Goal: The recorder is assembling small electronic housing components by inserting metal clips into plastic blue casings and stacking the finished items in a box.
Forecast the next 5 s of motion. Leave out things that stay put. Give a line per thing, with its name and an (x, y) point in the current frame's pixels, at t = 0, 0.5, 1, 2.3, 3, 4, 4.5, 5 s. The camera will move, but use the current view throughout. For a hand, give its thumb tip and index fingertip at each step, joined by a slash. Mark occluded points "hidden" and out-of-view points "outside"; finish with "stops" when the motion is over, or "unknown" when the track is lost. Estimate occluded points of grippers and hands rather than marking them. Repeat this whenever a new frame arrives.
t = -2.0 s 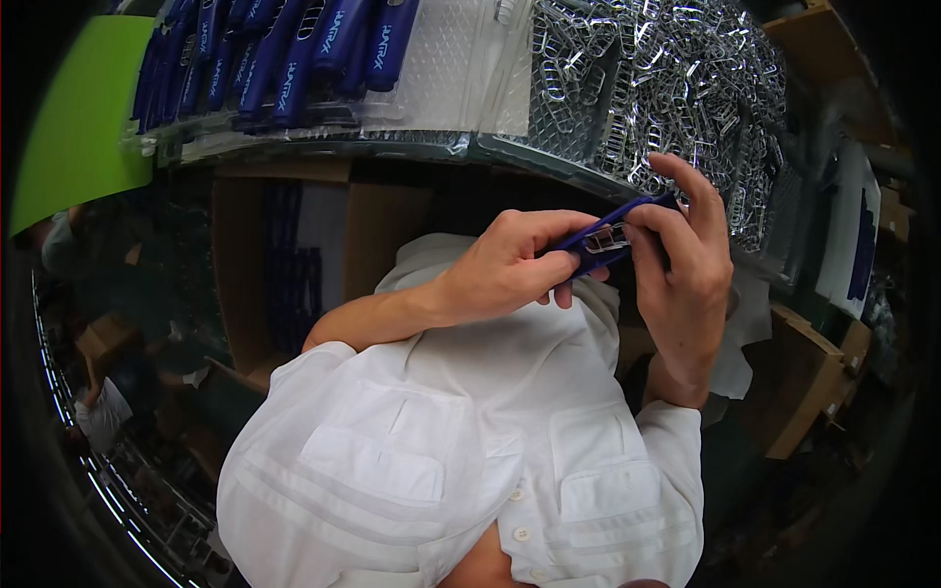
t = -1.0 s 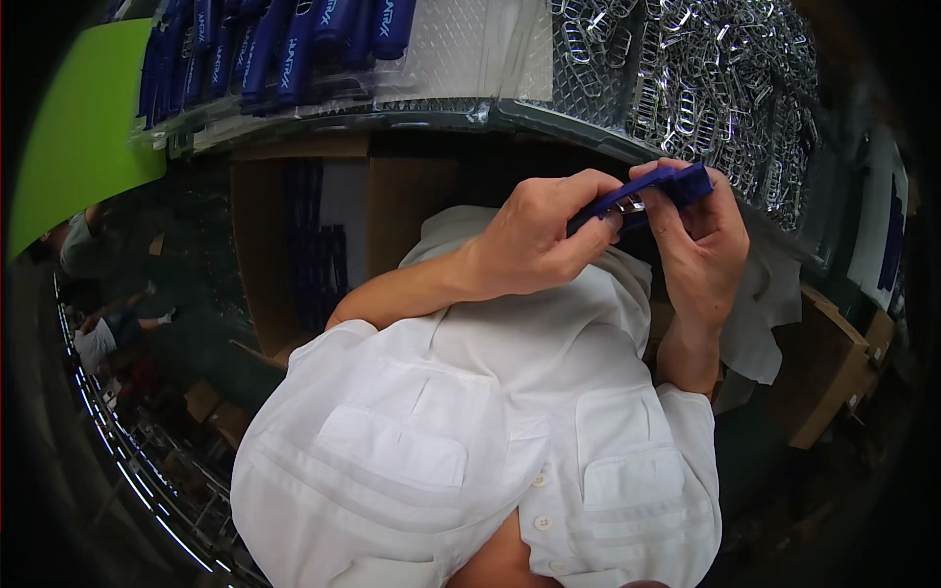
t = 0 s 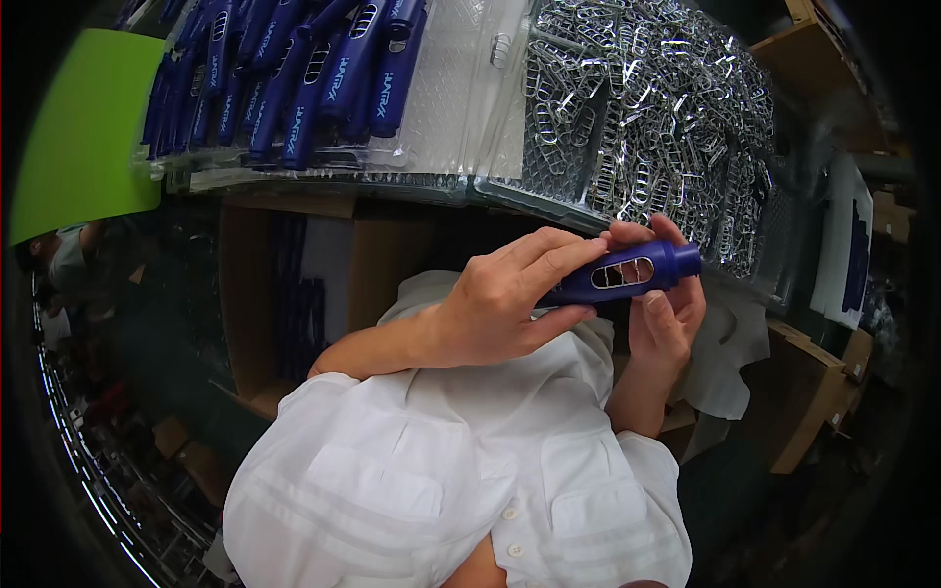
blue plastic casing: (615, 275) (640, 255) (655, 253) (189, 78) hidden hidden hidden hidden
silver metal clip: (622, 273) (658, 251) (664, 255) (189, 67) hidden hidden hidden hidden
blue plastic casing: hidden hidden hidden hidden hidden (236, 267) (600, 241) (594, 208)
silver metal clip: hidden hidden hidden hidden hidden (692, 228) (641, 274) (616, 258)
left hand: (581, 310)/(606, 240) (596, 304)/(620, 239) (598, 302)/(630, 264) (197, 102)/(175, 94) (303, 246)/(299, 240) (233, 321)/(267, 246) (571, 270)/(574, 275) (577, 235)/(594, 220)
right hand: (653, 299)/(655, 210) (696, 261)/(679, 188) (704, 265)/(693, 182) (734, 214)/(746, 196) (731, 175)/(735, 158) (696, 239)/(702, 238) (662, 282)/(662, 270) (714, 220)/(721, 203)

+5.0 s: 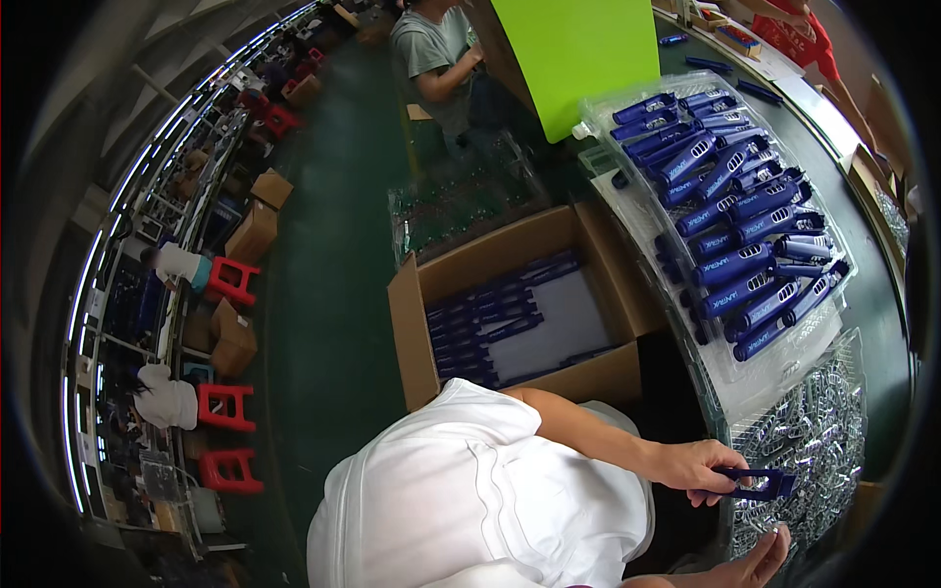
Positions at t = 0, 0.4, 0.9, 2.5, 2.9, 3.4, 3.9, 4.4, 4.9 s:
blue plastic casing: (747, 482) (731, 481) (727, 493) (737, 514) (740, 517) (737, 517) (782, 220) hidden hidden
silver metal clip: (728, 512) (738, 491) (729, 491) (740, 519) (745, 522) (742, 519) (787, 218) hidden hidden
left hand: (731, 486)/(738, 487) (706, 485)/(718, 484) (699, 493)/(718, 491) (709, 511)/(755, 487) (708, 520)/(752, 495) (702, 517)/(736, 507) (764, 235)/(774, 209) (544, 218)/(544, 209) (505, 309)/(505, 297)
right hand: (778, 530)/(784, 528) (753, 496)/(760, 495) (745, 496)/(752, 497) (741, 543)/(773, 512) (752, 542)/(775, 511) (751, 538)/(768, 510) (752, 555)/(771, 548) (761, 531)/(773, 524) (787, 506)/(791, 506)

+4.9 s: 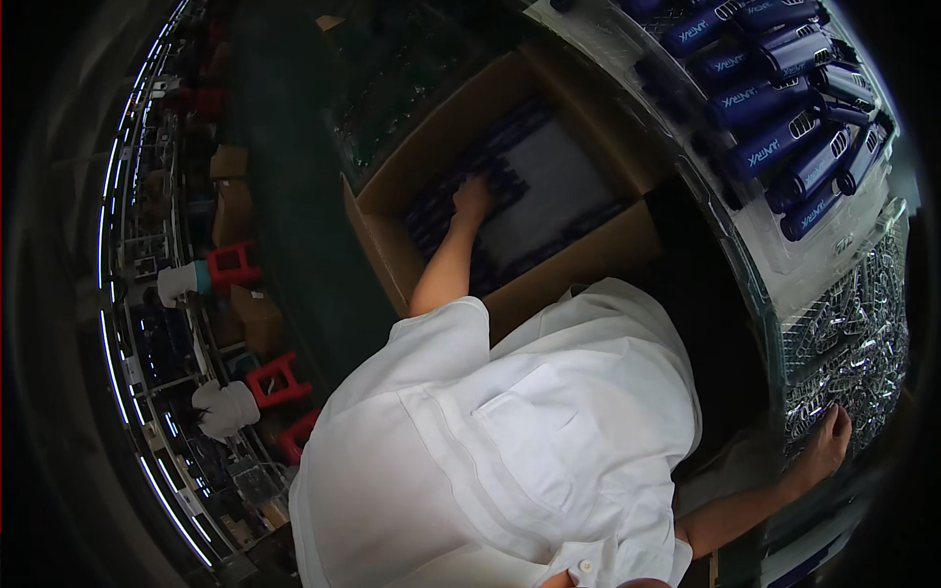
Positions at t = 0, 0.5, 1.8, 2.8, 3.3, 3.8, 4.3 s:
blue plastic casing: hidden hidden (765, 452) (765, 430) (773, 426) (784, 458) (798, 456)
silver metal clip: hidden hidden (768, 457) (760, 428) (769, 422) (787, 465) (804, 460)
left hand: (490, 188)/(486, 174) (495, 225)/(484, 206) (738, 431)/(747, 431) (751, 419)/(753, 416) (758, 423)/(769, 415) (746, 455)/(802, 439) (762, 461)/(810, 439)
right hand: (838, 410)/(842, 407) (836, 465)/(842, 458) (778, 468)/(788, 465) (770, 428)/(799, 428) (779, 429)/(807, 434) (788, 488)/(818, 445) (805, 483)/(829, 442)

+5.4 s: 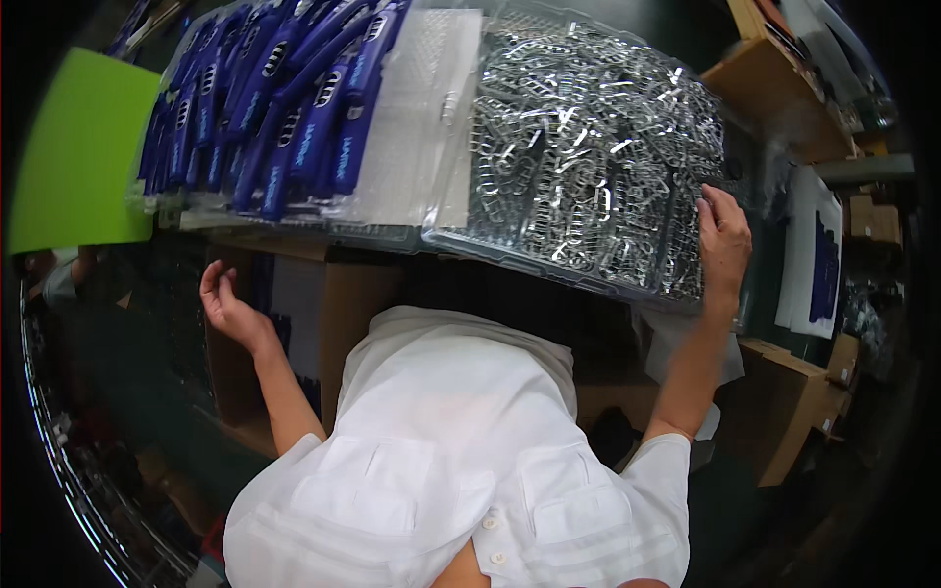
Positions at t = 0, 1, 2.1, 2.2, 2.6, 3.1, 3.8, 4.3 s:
blue plastic casing: hidden hidden (532, 310) (537, 309) (534, 272) (508, 244) (545, 291) (533, 306)
silver metal clip: hidden (732, 211) (621, 292) (610, 295) (574, 300) (542, 295) (543, 298) (534, 302)
left hand: (223, 274)/(215, 261) (291, 328)/(281, 318) (523, 295)/(554, 286) (527, 306)/(558, 285) (532, 308)/(547, 267) (527, 291)/(523, 240) (520, 316)/(547, 284) (515, 322)/(543, 300)
right hand: (713, 209)/(717, 194) (731, 218)/(730, 207) (638, 282)/(645, 266) (629, 285)/(636, 270) (584, 292)/(594, 275) (540, 315)/(553, 297) (576, 291)/(578, 280) (558, 288)/(562, 281)

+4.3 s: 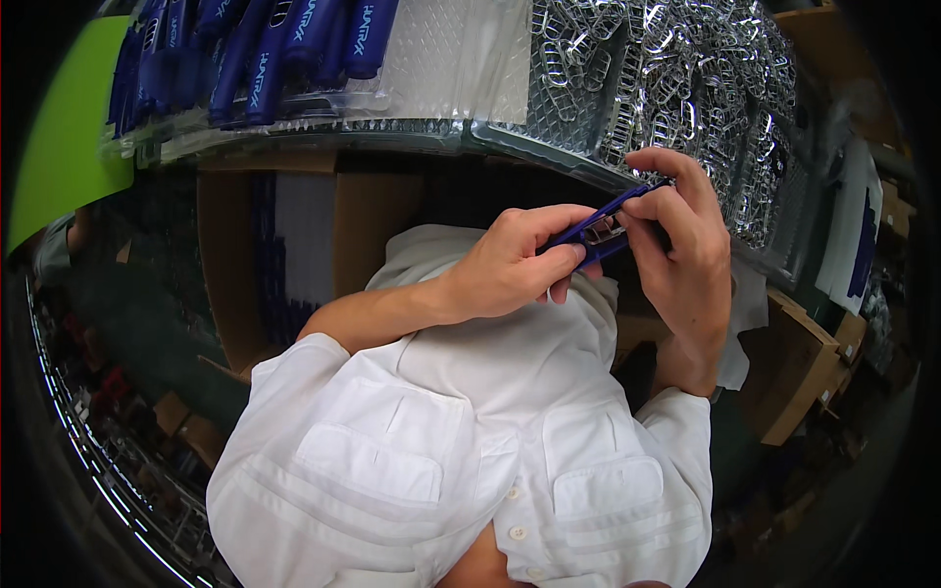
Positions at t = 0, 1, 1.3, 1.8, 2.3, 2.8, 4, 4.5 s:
blue plastic casing: (600, 232) (626, 213) (639, 232) (636, 228) (680, 171) hidden hidden hidden
silver metal clip: (604, 228) (623, 216) (659, 233) (672, 226) (723, 166) hidden hidden hidden
left hand: (576, 251)/(608, 225) (605, 237)/(624, 203) (603, 273)/(638, 199) (611, 279)/(641, 207) (651, 219)/(702, 159) unknown
right hand: (632, 213)/(641, 206) (645, 200)/(684, 176) (687, 262)/(699, 169) (699, 241)/(690, 160) (730, 227)/(730, 163) (739, 236)/(739, 202) (706, 232)/(703, 208) (746, 212)/(745, 188)

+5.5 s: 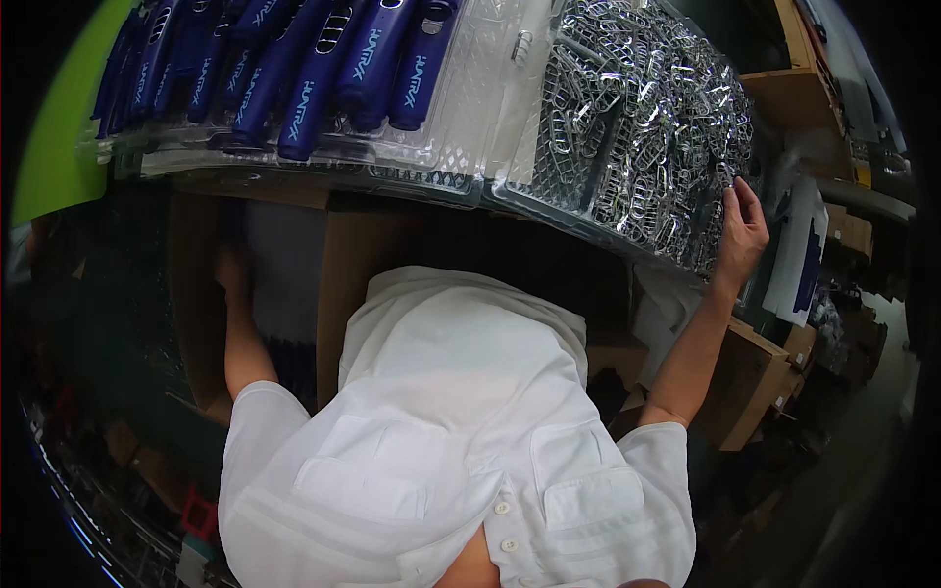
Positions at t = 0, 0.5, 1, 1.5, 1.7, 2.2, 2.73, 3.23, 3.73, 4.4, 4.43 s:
blue plastic casing: hidden (200, 283) (543, 244) (661, 235) (646, 229) (629, 231) (624, 273) (631, 277) (636, 272) (625, 260) (628, 259)
silver metal clip: hidden (699, 186) (694, 229) (653, 294) (649, 287) (673, 284) (651, 278) (632, 279) (628, 277) (619, 263) (622, 262)
left hand: (244, 242)/(230, 244) (204, 288)/(205, 274) (512, 313)/(527, 254) (649, 290)/(647, 245) (632, 287)/(633, 242) (617, 278)/(613, 211) (613, 270)/(621, 263) (598, 295)/(620, 263) (601, 290)/(614, 264) (608, 273)/(613, 264) (613, 275)/(616, 261)
right hand: (731, 188)/(738, 176) (709, 199)/(709, 193) (700, 235)/(697, 207) (658, 296)/(668, 288) (658, 296)/(679, 272) (688, 282)/(697, 271) (669, 275)/(685, 267) (658, 270)/(665, 263) (658, 259)/(687, 244) (631, 257)/(653, 244) (634, 255)/(655, 241)

